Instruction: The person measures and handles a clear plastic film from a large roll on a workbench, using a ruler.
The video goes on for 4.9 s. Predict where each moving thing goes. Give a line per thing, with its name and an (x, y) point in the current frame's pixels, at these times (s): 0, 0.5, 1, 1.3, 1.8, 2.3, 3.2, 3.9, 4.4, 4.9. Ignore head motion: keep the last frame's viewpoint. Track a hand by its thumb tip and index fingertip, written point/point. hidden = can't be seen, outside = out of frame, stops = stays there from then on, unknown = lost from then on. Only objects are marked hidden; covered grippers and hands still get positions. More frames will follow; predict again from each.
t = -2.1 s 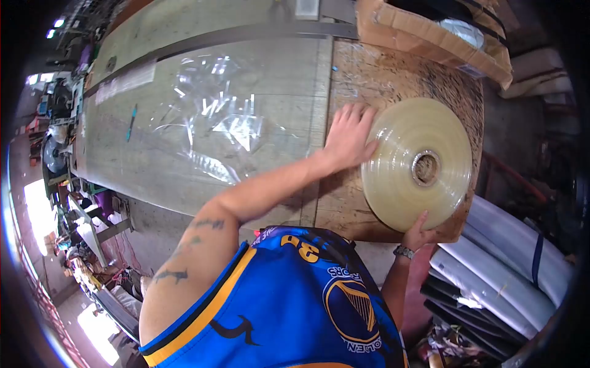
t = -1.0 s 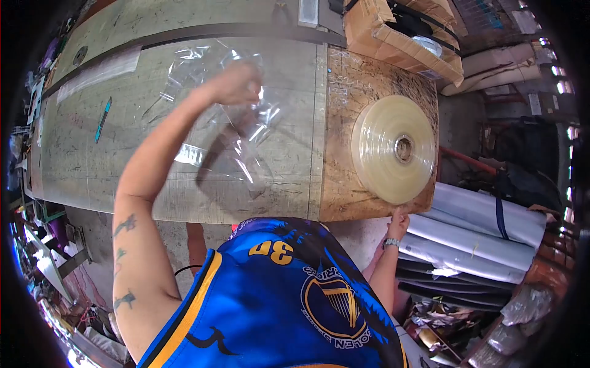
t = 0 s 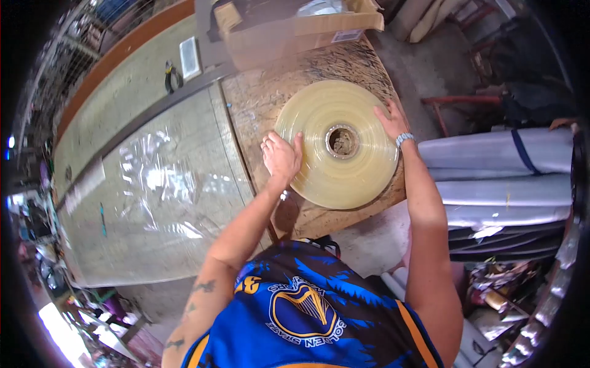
loose strip of clear plastic film: (166, 182) (166, 182) (166, 182) (166, 182) (156, 196) (166, 184) (160, 170) (160, 170) (150, 195) (164, 179)
left hand: (300, 135)/(271, 135) (328, 104)/(312, 81) (294, 127)/(285, 120) (270, 205)/(272, 185) (147, 180)/(149, 177) (128, 164)/(132, 160) (309, 112)/(289, 97) (280, 152)/(271, 147) (207, 191)/(208, 185) (149, 167)/(149, 159)
right hand: (374, 109)/(389, 101) (378, 157)/(389, 156) (359, 185)/(375, 185) (359, 185)/(369, 188) (363, 204)/(373, 207) (388, 193)/(400, 189) (373, 151)/(389, 146) (320, 225)/(332, 220) (283, 222)/(285, 221) (314, 221)/(316, 209)

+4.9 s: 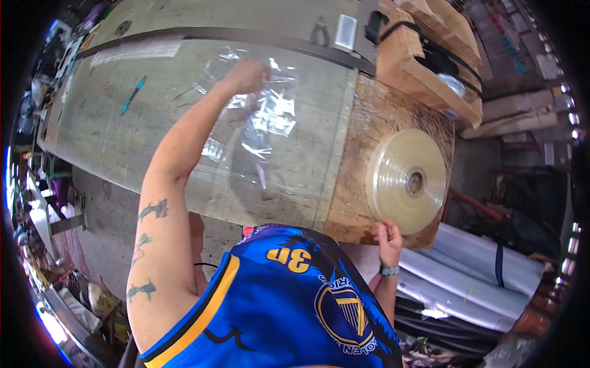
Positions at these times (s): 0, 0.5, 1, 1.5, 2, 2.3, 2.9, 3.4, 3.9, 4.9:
left hand: (257, 84)/(264, 78) (380, 148)/(367, 131) (405, 149)/(389, 135) (431, 138)/(427, 124) (349, 175)/(350, 166) (277, 117)/(271, 113) (232, 85)/(230, 79) (251, 55)/(242, 43) (397, 159)/(379, 143) (355, 175)/(356, 160)
right hand: (381, 227)/(383, 219) (439, 185)/(450, 182) (435, 192)/(442, 194) (413, 217)/(418, 222) (413, 216)/(416, 221) (413, 216)/(416, 224) (413, 215)/(415, 226) (439, 209)/(447, 212) (437, 183)/(441, 182) (410, 216)/(414, 220)

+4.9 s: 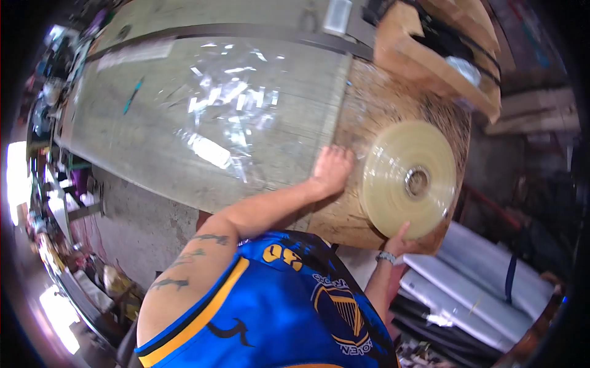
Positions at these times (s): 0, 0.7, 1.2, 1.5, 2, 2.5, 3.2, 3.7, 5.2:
loose strip of clear plastic film: (230, 103) (223, 97) (236, 110) (237, 108) (237, 100) (237, 100) (241, 104) (240, 115) (242, 94)
left hand: (344, 172)/(346, 155) (241, 115)/(250, 110) (228, 81)/(227, 76) (240, 96)/(241, 88) (388, 160)/(369, 146) (424, 143)/(418, 121) (345, 185)/(347, 166) (248, 91)/(251, 89) (396, 144)/(381, 136)
right hand: (408, 221)/(414, 225) (399, 227)/(398, 234) (382, 258)/(388, 260) (406, 251)/(414, 251) (453, 188)/(467, 189) (432, 209)/(440, 214) (494, 363)/outside outside (447, 177)/(451, 176)

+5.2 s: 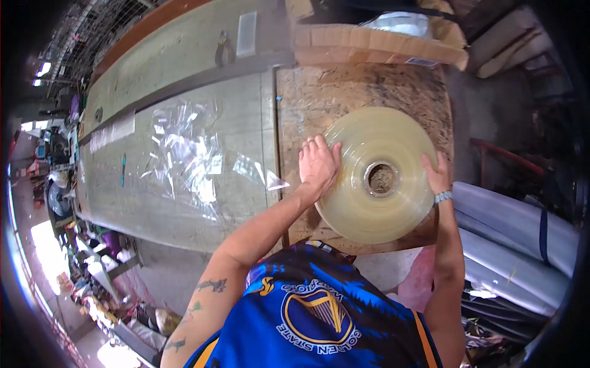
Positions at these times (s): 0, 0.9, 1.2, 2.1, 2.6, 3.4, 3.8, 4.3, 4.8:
loose strip of clear plastic film: (187, 152) (187, 152) (183, 163) (194, 162) (186, 152) (186, 152) (186, 152) (187, 166) (197, 160)
left hand: (340, 145)/(323, 143) (334, 149)/(323, 124) (280, 181)/(281, 173) (166, 148)/(165, 144) (289, 163)/(278, 144) (369, 132)/(357, 111) (329, 151)/(322, 126) (228, 181)/(223, 176) (173, 145)/(168, 141)
right hand: (426, 156)/(433, 152) (409, 217)/(413, 218) (408, 217)/(412, 218) (401, 273)/(402, 272) (440, 196)/(443, 193) (407, 210)/(422, 207) (389, 222)/(401, 224) (395, 223)/(406, 225) (379, 269)/(393, 269)

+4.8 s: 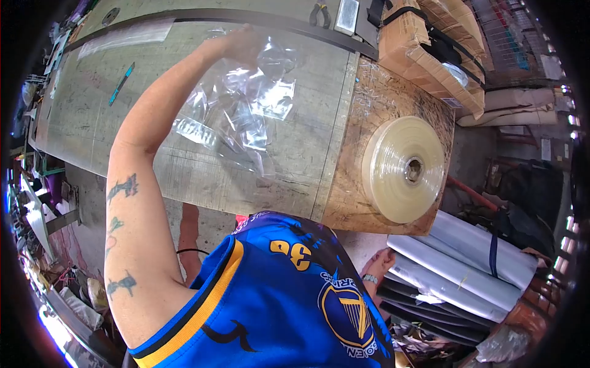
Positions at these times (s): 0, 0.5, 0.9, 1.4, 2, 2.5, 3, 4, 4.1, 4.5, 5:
loose strip of clear plastic film: (244, 99) (243, 99) (238, 91) (238, 91) (238, 91) (244, 88) (246, 101) (241, 87) stops
left hand: (250, 67)/(245, 60) (241, 56)/(245, 44) (384, 136)/(370, 122) (400, 138)/(385, 127) (441, 140)/(439, 128) (353, 149)/(349, 140) (272, 106)/(277, 103) (348, 108)/(343, 91) (390, 141)/(373, 124) (404, 139)/(389, 128) (435, 139)/(433, 125)
right hand: (385, 250)/(391, 252) (424, 240)/(427, 241) (447, 182)/(450, 180) (436, 160)/(441, 156) (417, 207)/(420, 210) (418, 246)/(432, 221) (344, 289)/(338, 275) (444, 186)/(451, 181) (443, 171)/(450, 167) (439, 172)/(446, 171) (412, 206)/(414, 212)

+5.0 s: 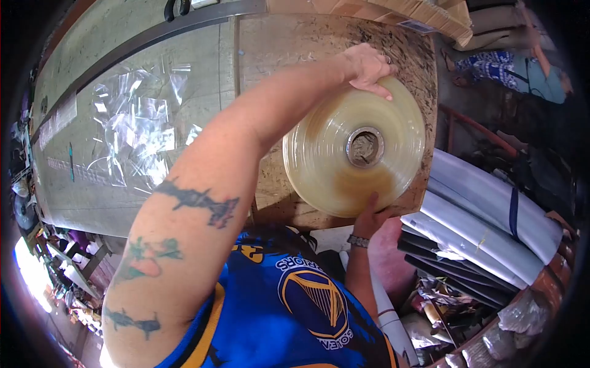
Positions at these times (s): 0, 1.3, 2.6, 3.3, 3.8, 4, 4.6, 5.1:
large roll of clear plastic film: (357, 145) (366, 137) (354, 143) (358, 143) (362, 139) (363, 138) (364, 137) (356, 138)
loose strip of clear plastic film: (138, 124) (137, 135) (136, 128) (136, 128) (125, 158) (115, 169) (139, 137) (136, 154)
left hand: (390, 93)/(387, 70) (118, 130)/(121, 127) (332, 103)/(309, 88) (300, 117)/(295, 78) (250, 165)/(257, 145) (167, 163)/(168, 157) (94, 119)/(92, 108) (320, 116)/(292, 108)
right hand: (375, 194)/(385, 195) (378, 189)/(390, 195) (408, 151)/(417, 145) (365, 200)/(379, 202) (362, 196)/(372, 197) (364, 194)/(377, 200) (381, 202)/(395, 204) (408, 130)/(426, 120)

